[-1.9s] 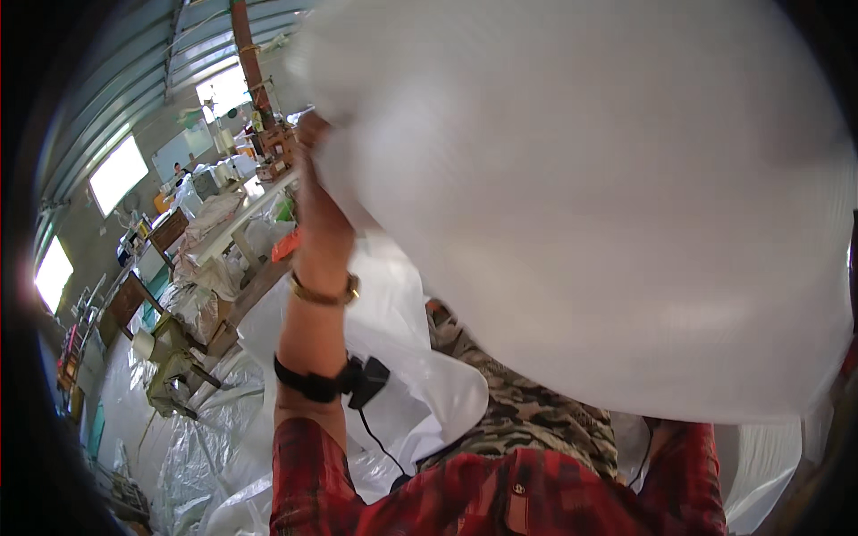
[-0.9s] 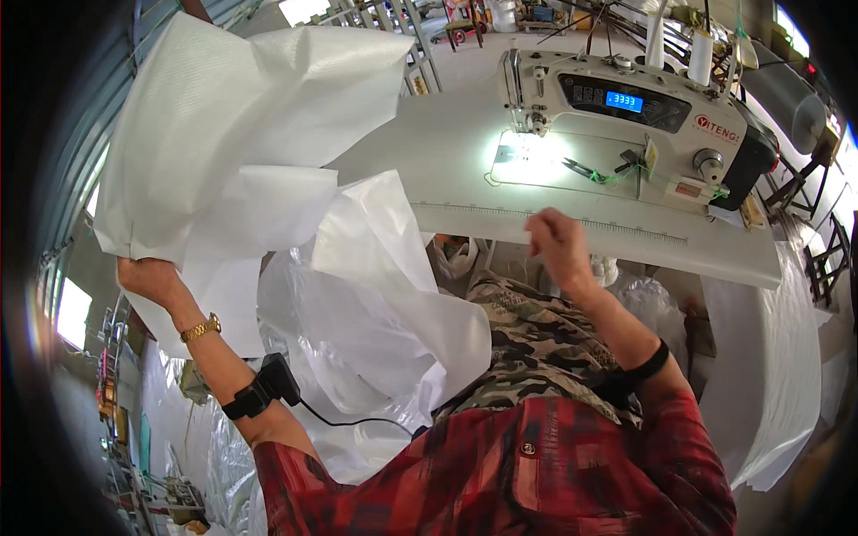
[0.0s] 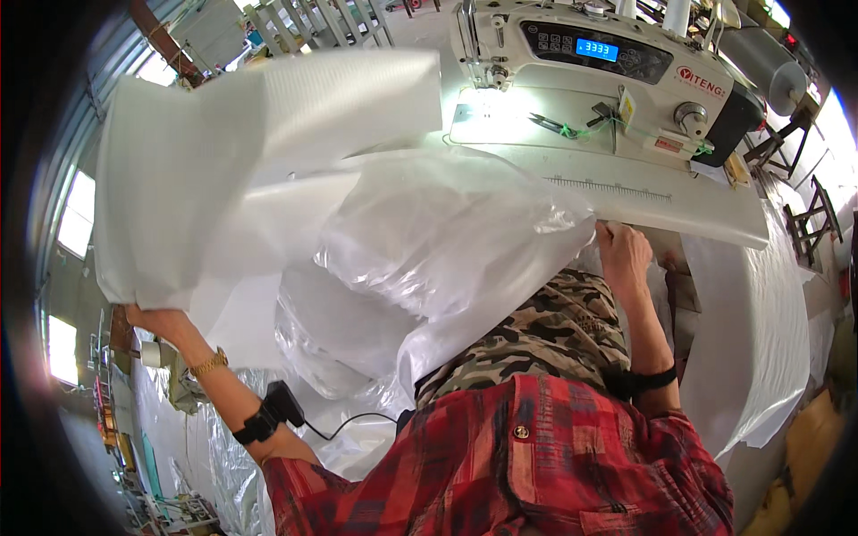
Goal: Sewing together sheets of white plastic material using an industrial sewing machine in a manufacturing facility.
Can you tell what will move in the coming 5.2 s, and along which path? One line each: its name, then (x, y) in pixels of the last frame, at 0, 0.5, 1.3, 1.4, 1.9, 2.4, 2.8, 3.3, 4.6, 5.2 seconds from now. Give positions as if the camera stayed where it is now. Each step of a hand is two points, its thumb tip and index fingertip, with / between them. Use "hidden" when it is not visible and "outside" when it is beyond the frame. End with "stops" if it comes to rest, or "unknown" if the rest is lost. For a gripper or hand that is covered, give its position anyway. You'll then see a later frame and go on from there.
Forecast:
white woven plastic sheet: (235, 174) (273, 242) (363, 292) (361, 314) (397, 316) (418, 313) (405, 307) (441, 310) (449, 288) (473, 262)
white woven plastic sheet: (456, 288) (500, 273) (500, 273) (500, 273) (500, 273) (500, 273) (500, 273) (543, 279) (495, 320) (495, 320)
clear plastic film sheet: (429, 241) (465, 190) (465, 190) (465, 190) (465, 190) (465, 190) (465, 190) (513, 215) (508, 224) (510, 168)
left hand: (138, 277)/(132, 267) (155, 310)/(138, 297) (225, 399)/(226, 375) (211, 381)/(213, 360) (408, 226)/(412, 222) (427, 251)/(414, 256) (402, 217)/(389, 216) (494, 255)/(483, 240) (478, 208)/(464, 196) (459, 144)/(444, 139)
right hand: (599, 226)/(602, 235) (460, 242)/(455, 195) (444, 296)/(438, 286) (441, 318)/(436, 306) (452, 369)/(433, 347) (450, 387)/(445, 374) (542, 226)/(563, 194) (563, 179)/(566, 186) (496, 283)/(503, 275) (523, 229)/(520, 257)

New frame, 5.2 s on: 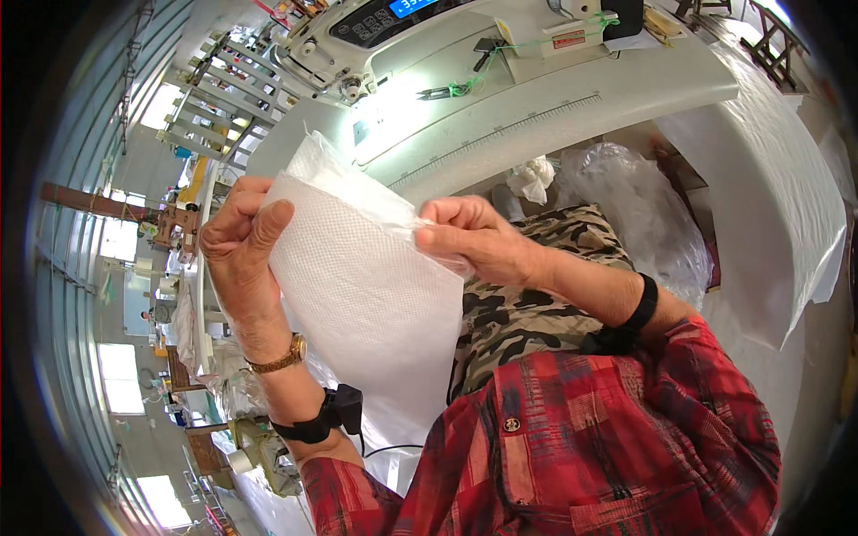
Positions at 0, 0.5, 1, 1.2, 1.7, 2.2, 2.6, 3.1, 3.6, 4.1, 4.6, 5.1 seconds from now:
white woven plastic sheet: (375, 295) (389, 277) (410, 273) (409, 281) (400, 299) (388, 306) (336, 305) (367, 321) (385, 302) (400, 300) (402, 297) (391, 275)
white woven plastic sheet: (466, 315) (466, 315) (489, 276) (488, 271) (487, 274) (500, 265) hidden hidden hidden hidden hidden hidden
clear plastic film sheet: (362, 188) (431, 200) (483, 238) (484, 255) (247, 305) (243, 333) (233, 341) (217, 354) (242, 329) (251, 324) (257, 319) (247, 303)
left hand: (291, 209)/(285, 208) (330, 187)/(320, 188) (372, 185)/(359, 184) (388, 186)/(375, 183) (403, 184)/(382, 186) (356, 254)/(340, 256) (247, 281)/(245, 266) (376, 191)/(362, 195) (379, 177)/(373, 197) (390, 166)/(388, 192) (385, 163)/(386, 186) (366, 144)/(359, 163)
right hand: (419, 231)/(438, 256) (483, 224)/(490, 227) (404, 158)/(418, 181) (402, 164)/(423, 186) (400, 190)/(425, 183) (436, 154)/(462, 167) (438, 108)/(439, 111) (387, 181)/(379, 167) (398, 201)/(416, 220) (422, 209)/(400, 165) (435, 219)/(408, 172) (389, 180)/(390, 199)

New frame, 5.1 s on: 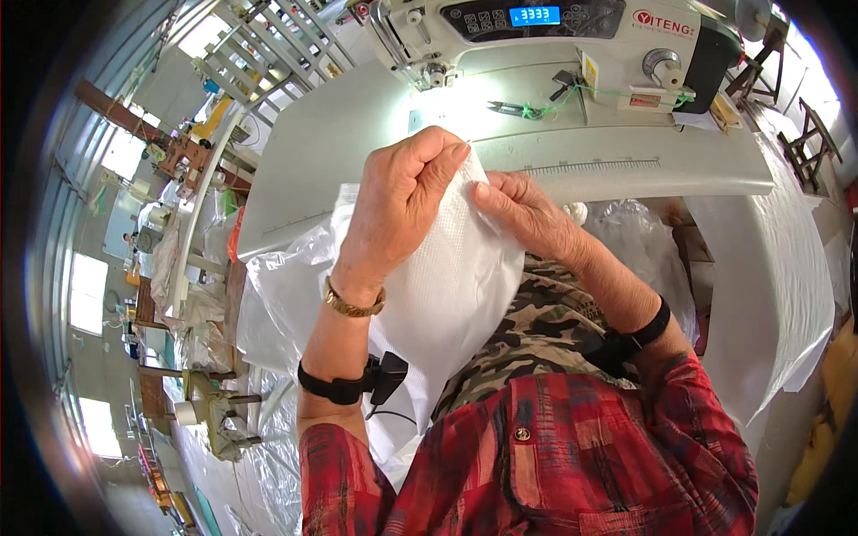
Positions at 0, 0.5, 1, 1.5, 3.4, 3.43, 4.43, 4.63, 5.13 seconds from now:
white woven plastic sheet: (442, 281) (441, 247) (443, 248) (438, 238) (422, 245) (422, 246) (428, 238) (421, 243) (420, 245)
left hand: (466, 143)/(445, 159) (461, 104)/(454, 121) (456, 111)/(453, 123) (452, 121)/(442, 126) (440, 152)/(436, 131) (440, 151)/(435, 130) (439, 144)/(439, 130) (435, 154)/(435, 147) (433, 144)/(435, 128)
right hand: (467, 185)/(453, 203) (473, 135)/(491, 159) (483, 164)/(473, 124) (467, 130)/(466, 132) (455, 136)/(466, 136) (458, 137)/(470, 138) (451, 92)/(462, 87) (450, 93)/(462, 89) (459, 100)/(465, 93)

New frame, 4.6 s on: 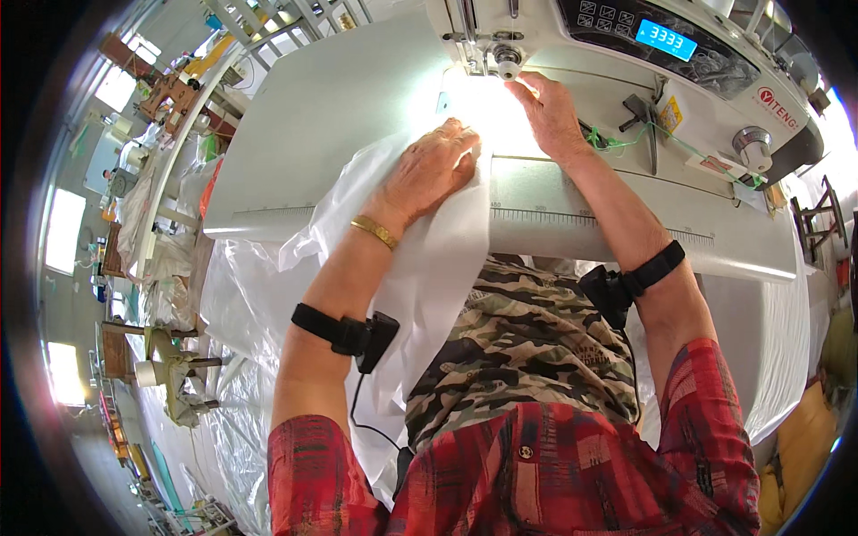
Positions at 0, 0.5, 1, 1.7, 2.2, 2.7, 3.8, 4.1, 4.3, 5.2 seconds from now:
white woven plastic sheet: (429, 261) (425, 261) (410, 286) (374, 294) (413, 309) (405, 301) (338, 306) (341, 304) (332, 298) (342, 286)
white woven plastic sheet: hidden hidden hidden (441, 268) (526, 319) (511, 307) (504, 350) stops
left hand: (467, 156)/(470, 147) (466, 141)/(471, 120) (429, 183)/(420, 145) (391, 210)/(382, 162) (381, 215)/(375, 172) (378, 341)/(349, 312) (222, 367)/(229, 343) (231, 367)/(236, 344) (212, 361)/(221, 339) (246, 312)/(246, 294)
right hand: (501, 83)/(513, 80) (507, 92)/(514, 85) (518, 127)/(526, 128) (412, 363)/(425, 361) (588, 341)/(592, 341) (467, 393)/(465, 376) (373, 378)/(339, 330) (370, 345)/(336, 299) (360, 376)/(322, 352) (395, 416)/(369, 402)

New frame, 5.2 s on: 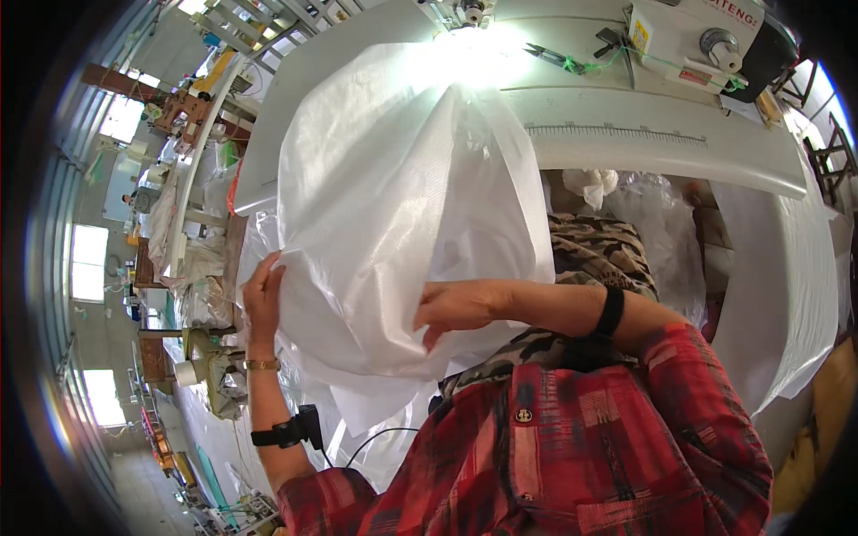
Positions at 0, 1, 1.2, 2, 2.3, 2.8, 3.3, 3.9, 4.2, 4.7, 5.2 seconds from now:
white woven plastic sheet: (362, 228) (352, 206) (345, 200) (330, 190) (350, 185) (360, 189) (358, 228) (353, 222) (355, 211) (355, 208) (368, 192)
white woven plastic sheet: (496, 241) (482, 259) (502, 217) stops
clear plastic film sheet: (476, 161) (476, 161) (476, 161) (476, 161) (469, 167) (458, 233) (458, 233) (424, 226) (423, 228) (436, 209) (435, 203)
left hand: (276, 269)/(275, 253) (361, 227)/(364, 239) (358, 222)/(360, 237) (348, 211)/(352, 225) (358, 211)/(362, 225) (372, 221)/(376, 232) (435, 259)/(428, 244) (393, 252)/(379, 250) (400, 243)/(379, 246) (421, 252)/(415, 267) (413, 242)/(410, 257)
right hand: (416, 340)/(392, 333) (513, 269)/(517, 264) (475, 202)/(471, 187) (473, 261)/(469, 243) (470, 232)/(486, 208) (457, 330)/(440, 315) (469, 234)/(438, 248) (499, 243)/(500, 253) (462, 247)/(483, 237) (429, 286)/(439, 289) (413, 344)/(419, 328)

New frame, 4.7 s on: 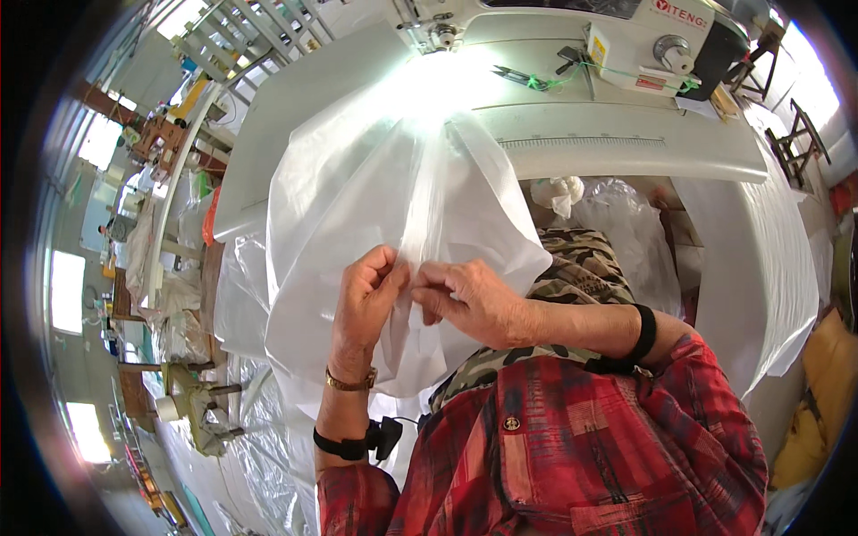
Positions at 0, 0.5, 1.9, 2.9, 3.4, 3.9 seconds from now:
white woven plastic sheet: (342, 221) (354, 205) (346, 242) (280, 178) (314, 230) (311, 245)
white woven plastic sheet: (489, 221) (489, 221) (448, 209) (389, 169) (402, 221) (412, 232)
clear plastic film sheet: (422, 214) (419, 211) (420, 252) hidden hidden hidden
left hand: (406, 262)/(401, 277) (397, 252)/(396, 267) (431, 258)/(430, 265) (367, 236)/(365, 234) (415, 279)/(413, 275) (410, 278)/(409, 256)
right hand: (417, 293)/(426, 295) (402, 353)/(407, 338) (446, 298)/(454, 288) (313, 260)/(301, 249) (428, 199)/(437, 187) (432, 180)/(428, 172)

